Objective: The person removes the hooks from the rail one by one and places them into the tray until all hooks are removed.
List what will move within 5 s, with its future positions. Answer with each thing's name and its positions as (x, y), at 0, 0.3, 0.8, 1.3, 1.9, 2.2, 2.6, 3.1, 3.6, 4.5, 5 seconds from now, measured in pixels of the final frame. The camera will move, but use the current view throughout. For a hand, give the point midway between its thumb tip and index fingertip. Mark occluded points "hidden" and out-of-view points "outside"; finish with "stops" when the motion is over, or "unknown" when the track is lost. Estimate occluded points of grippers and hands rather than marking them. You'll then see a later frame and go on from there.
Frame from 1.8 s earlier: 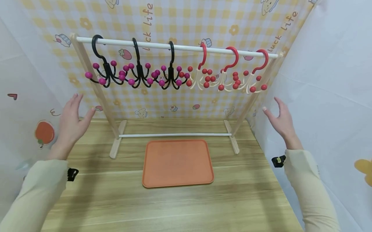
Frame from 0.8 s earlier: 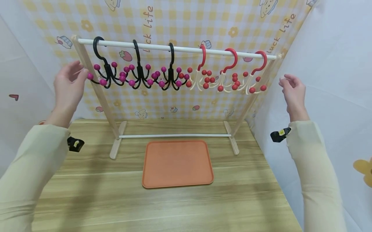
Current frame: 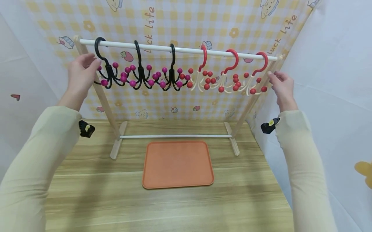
black hook with magenta balls: (109, 70) (109, 70) (109, 70) (107, 72) (102, 65) (101, 70) (106, 81) (115, 96) (128, 110) (148, 129) (154, 142)
left hand: (92, 54) (95, 52) (98, 49) (99, 45) (89, 35) (89, 41) (96, 56) (108, 77) (123, 95) (144, 118) (151, 132)

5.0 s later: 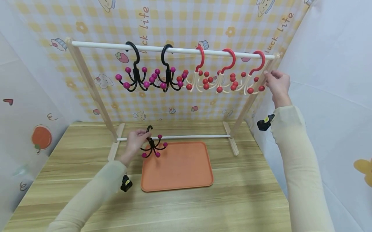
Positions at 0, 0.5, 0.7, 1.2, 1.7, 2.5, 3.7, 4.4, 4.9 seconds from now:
black hook with magenta balls: (152, 144) (153, 148) (154, 148) stops
left hand: (148, 133) (150, 139) (151, 140) (153, 142) (152, 143) (147, 133) (141, 110) (133, 80) (126, 58)

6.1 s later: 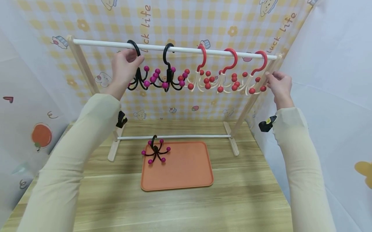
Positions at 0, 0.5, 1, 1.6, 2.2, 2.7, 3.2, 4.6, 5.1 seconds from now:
black hook with magenta balls: (138, 72) (138, 72) (137, 72) (134, 66) (129, 71) (132, 87) (140, 101) (165, 127) (173, 136)
left hand: (138, 52) (138, 50) (137, 49) (131, 43) (127, 46) (129, 66) (138, 82) (165, 114) (172, 125)

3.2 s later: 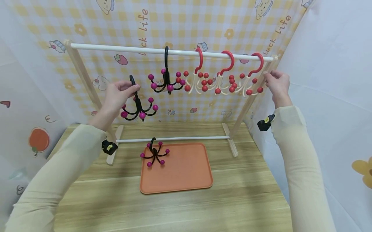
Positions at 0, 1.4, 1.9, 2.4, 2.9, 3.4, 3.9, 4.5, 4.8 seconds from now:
black hook with magenta balls: (138, 104) (164, 130) (171, 138) (175, 145) (175, 147) (175, 150) stops
left hand: (136, 85) (164, 116) (171, 127) (176, 136) (175, 138) (176, 142) (176, 145) stops

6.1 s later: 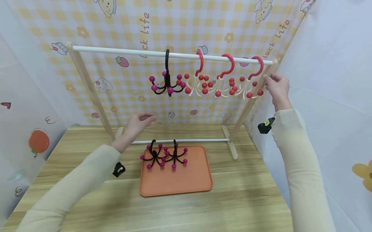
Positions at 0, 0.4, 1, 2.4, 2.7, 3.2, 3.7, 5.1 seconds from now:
left hand: (153, 116) (139, 101) (106, 77) (80, 69) stops

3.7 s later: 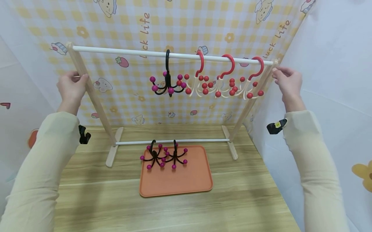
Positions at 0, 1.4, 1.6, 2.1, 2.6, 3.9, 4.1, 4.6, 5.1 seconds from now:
black hook with magenta balls: (168, 79) (168, 79) (168, 79) (168, 79) (168, 79) (167, 79) (167, 80) (166, 75) (160, 83)
right hand: (274, 65) (221, 83) (213, 82) (191, 77) (175, 71) (160, 63) (162, 62) (163, 57) (156, 65)

